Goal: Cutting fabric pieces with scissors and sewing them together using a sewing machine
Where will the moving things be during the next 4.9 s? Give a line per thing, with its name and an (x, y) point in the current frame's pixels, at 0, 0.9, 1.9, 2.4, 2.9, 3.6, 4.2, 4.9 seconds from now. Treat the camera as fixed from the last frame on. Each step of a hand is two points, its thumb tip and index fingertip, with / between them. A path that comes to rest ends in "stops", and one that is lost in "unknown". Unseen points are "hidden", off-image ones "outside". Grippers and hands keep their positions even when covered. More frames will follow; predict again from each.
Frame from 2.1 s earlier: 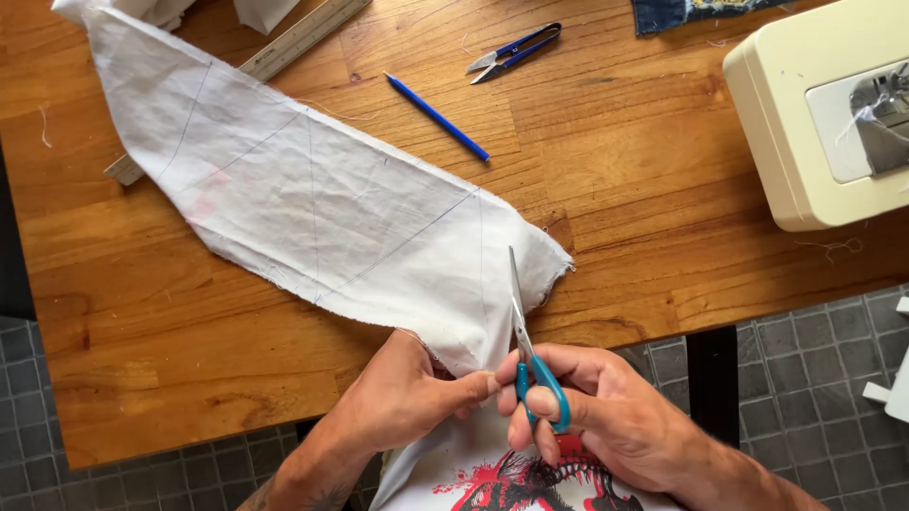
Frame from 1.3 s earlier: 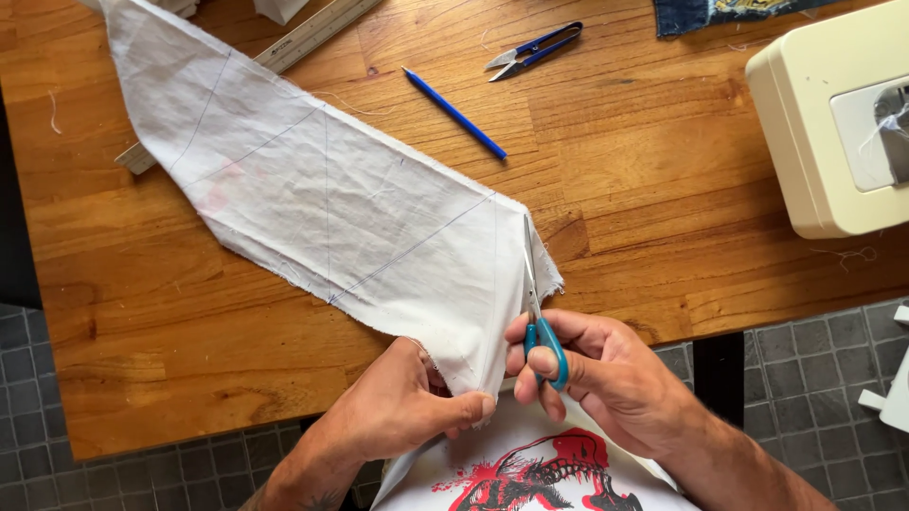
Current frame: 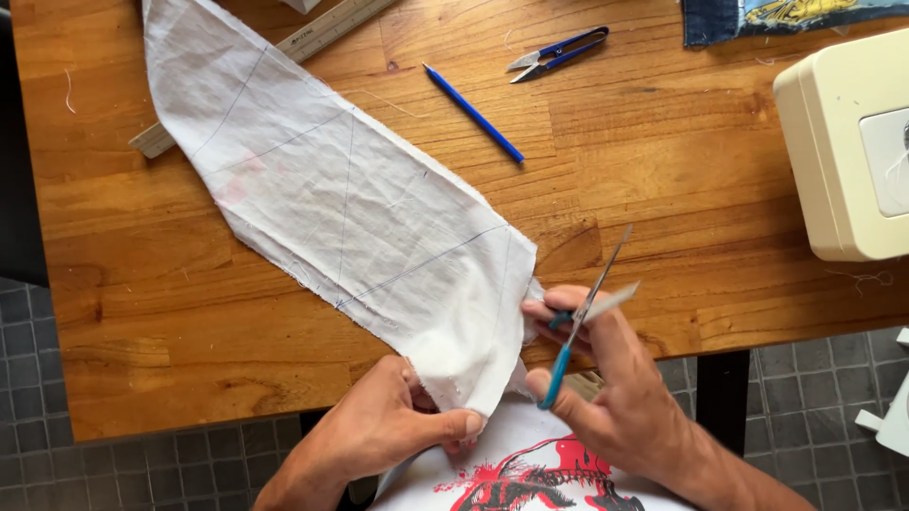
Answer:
teal-handled scissors: (577, 324) (577, 244) (495, 405) (515, 389) (538, 346) (526, 308) stops
long white marked fabric strip: (348, 199) (345, 203) (277, 220) (278, 199) (275, 153) (287, 144) (286, 142) (281, 148)
small white fabric scrap: (531, 315) (695, 214) stops
left hand: (480, 425)/(471, 421) (407, 312)/(340, 219) (377, 330)/(387, 311) (415, 302)/(409, 292) (435, 234)/(446, 250) (455, 258)/(480, 243) (461, 260)/(486, 242) (461, 261)/(489, 245)
right hand: (532, 381)/(550, 300) (564, 306)/(561, 240) (498, 469)/(485, 443) (508, 444)/(493, 400) (546, 410)/(541, 379) (532, 369)/(513, 331) (546, 369)/(515, 332) (548, 364)/(517, 329)

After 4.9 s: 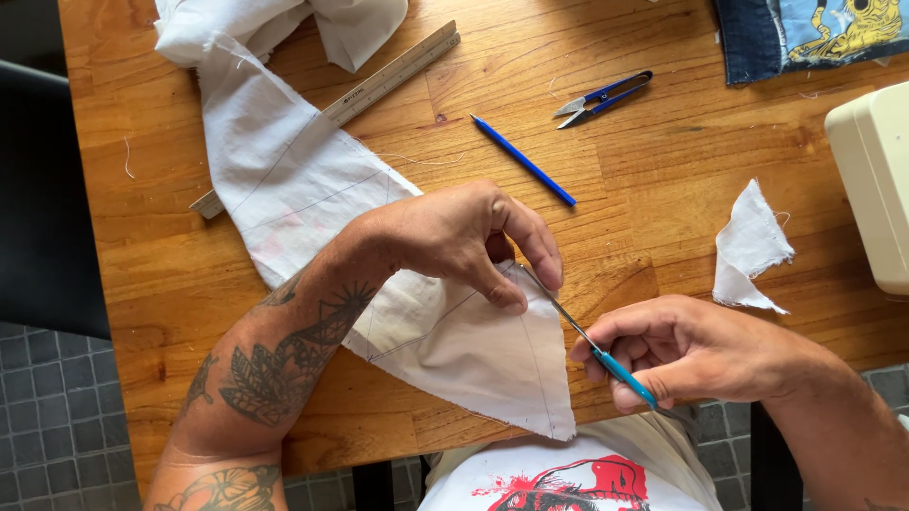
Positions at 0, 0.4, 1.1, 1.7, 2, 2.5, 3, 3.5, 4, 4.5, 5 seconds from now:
teal-handled scissors: (592, 346) (584, 343) (574, 337) (567, 331) (565, 329) (566, 328) (615, 402) outside (524, 274) (555, 344) (485, 413)
long white marked fabric strip: (344, 207) (341, 207) (341, 210) (342, 212) (344, 213) (346, 214) (378, 247) (422, 251) (428, 240) (453, 284) (448, 285)
left hand: (525, 308)/(552, 291) (525, 312)/(554, 288) (527, 317)/(559, 294) (527, 324)/(562, 299) (527, 327)/(562, 302) (528, 331)/(569, 307) (452, 250)/(408, 221) (451, 290)/(438, 162) (454, 332)/(397, 243) (421, 362)/(353, 313) (455, 417)/(452, 412)
right hand: (618, 406)/(577, 368) (608, 404)/(564, 361) (599, 399)/(557, 355) (589, 391)/(548, 350) (587, 390)/(548, 342) (581, 381)/(547, 351) (639, 435)/(583, 384) outside (531, 314)/(490, 244) (554, 400)/(524, 306) (489, 484)/(468, 436)

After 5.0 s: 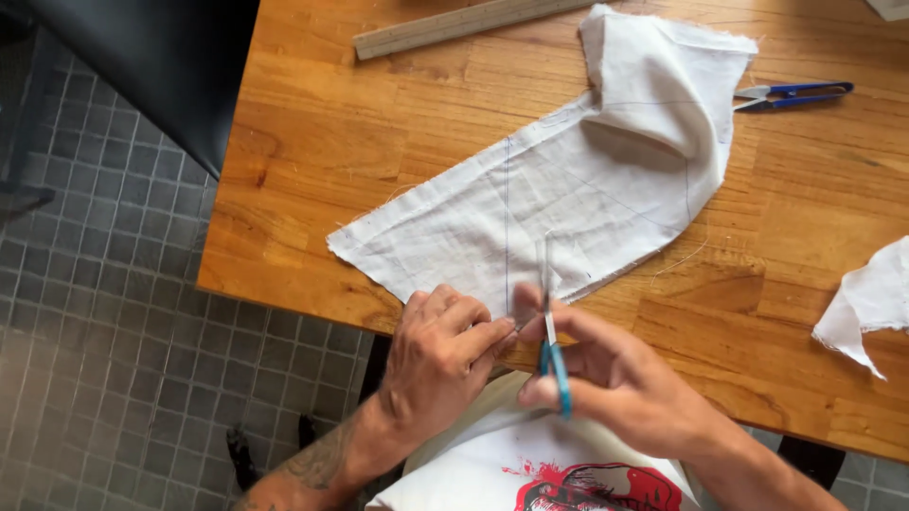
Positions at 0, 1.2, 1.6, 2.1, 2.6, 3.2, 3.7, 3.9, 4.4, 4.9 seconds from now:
teal-handled scissors: (551, 334) (585, 321) (569, 433) (575, 445) (576, 434) (562, 422) (550, 424) (547, 413) (543, 385) (544, 382)
left hand: (512, 331)/(511, 325) (507, 314)/(514, 336) (506, 306)/(520, 311) (514, 318)/(525, 329) (529, 312)/(550, 314) (525, 308)/(542, 316) (527, 338)/(537, 347) (524, 334)/(552, 341) (520, 339)/(559, 338) (525, 339)/(552, 298)
right hand: (531, 395)/(523, 348) (604, 376)/(539, 316) (582, 509)/(534, 442) outside/(532, 470) outside/(536, 450) (558, 509)/(524, 441) (555, 507)/(516, 441) (542, 495)/(511, 422) (540, 454)/(508, 399) (536, 446)/(513, 397)

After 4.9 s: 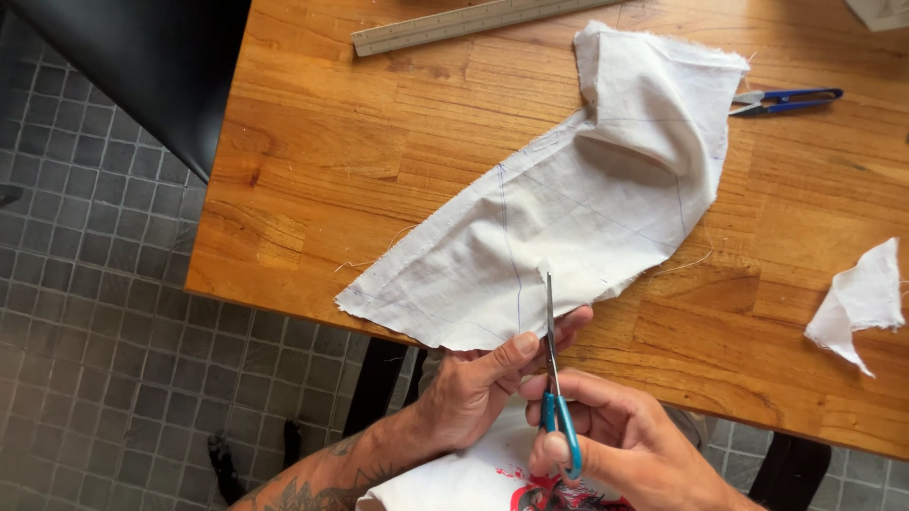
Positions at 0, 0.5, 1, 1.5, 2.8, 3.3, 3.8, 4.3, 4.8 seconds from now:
teal-handled scissors: (552, 380) (569, 359) (581, 335) (581, 362) (569, 329) (564, 305) (561, 276) (556, 258) (553, 239)
long white marked fabric strip: (561, 216) (571, 217) (576, 207) (571, 210) (572, 222) (568, 210) (571, 206) stops
left hand: (535, 338)/(560, 296) (547, 343)/(601, 325) (554, 342)/(591, 332) (555, 342)/(594, 310) (542, 381)/(571, 411) (539, 375)/(575, 402) (543, 371)/(597, 373) (547, 389)/(571, 334) (550, 390)/(564, 301)
right hand: (548, 446)/(521, 396) (577, 422)/(538, 379) (580, 391)/(555, 360) (617, 423)/(560, 387) (577, 391)/(559, 388) (569, 359)/(555, 368) (565, 327)/(543, 332) (555, 304)/(545, 313) (560, 279)/(550, 290)

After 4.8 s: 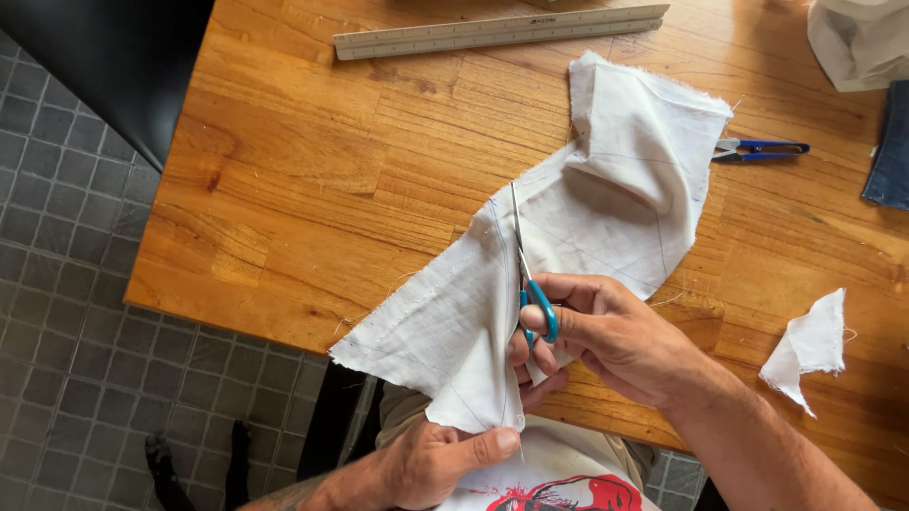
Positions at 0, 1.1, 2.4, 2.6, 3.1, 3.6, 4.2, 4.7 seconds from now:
teal-handled scissors: (524, 274) (539, 281) (532, 268) (528, 263) (528, 262) (528, 261) (536, 271) (553, 354)
long white marked fabric strip: (547, 241) (551, 231) (533, 216) (534, 217) (536, 218) (536, 217) (535, 217) (537, 229)
left hand: (512, 436)/(532, 342) (488, 251)/(524, 202) (486, 250)/(534, 213) (487, 252)/(536, 214) (492, 256)/(540, 217) (491, 257)/(540, 217) (485, 245)/(529, 200) (471, 225)/(507, 158)
right hand: (528, 318)/(517, 324) (568, 330)/(523, 318) (556, 329)/(517, 300) (551, 326)/(524, 292) (548, 324)/(515, 296) (550, 322)/(517, 295) (557, 337)/(531, 303) (591, 409)/(567, 379)

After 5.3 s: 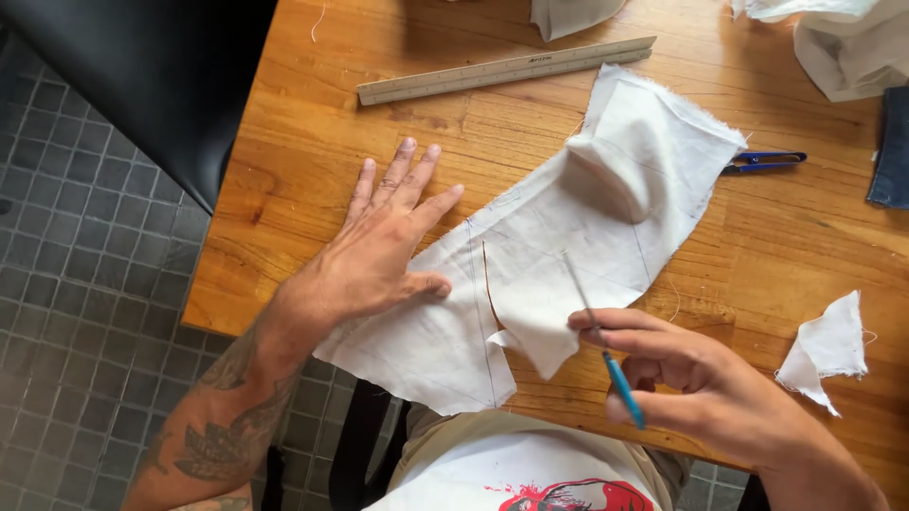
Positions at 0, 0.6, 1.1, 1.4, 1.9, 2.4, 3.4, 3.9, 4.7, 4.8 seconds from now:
teal-handled scissors: (604, 348) (633, 360) (646, 315) (590, 339) (594, 349) (582, 384) (726, 237) (688, 150) (686, 348) (701, 374)
long white marked fabric strip: (540, 258) (543, 263) (540, 263) (538, 261) (536, 264) (536, 264) (572, 250) (492, 216) (528, 279) (541, 281)
left hand: (448, 293)/(461, 186) (448, 250)/(445, 191) (458, 256)/(447, 232) (457, 254)/(450, 232) (434, 271)/(419, 244) (461, 231)/(455, 210) (545, 235)/(500, 196) (479, 185)/(450, 138) (553, 388)/(578, 271) (546, 412)/(513, 335)
right hand: (620, 402)/(588, 344) (640, 423)/(610, 353) (637, 372)/(634, 319) (600, 401)/(583, 339) (602, 401)/(587, 341) (584, 441)/(567, 387) (715, 259)/(701, 216) (699, 191)/(684, 170) (707, 400)/(684, 351) (729, 428)/(702, 377)

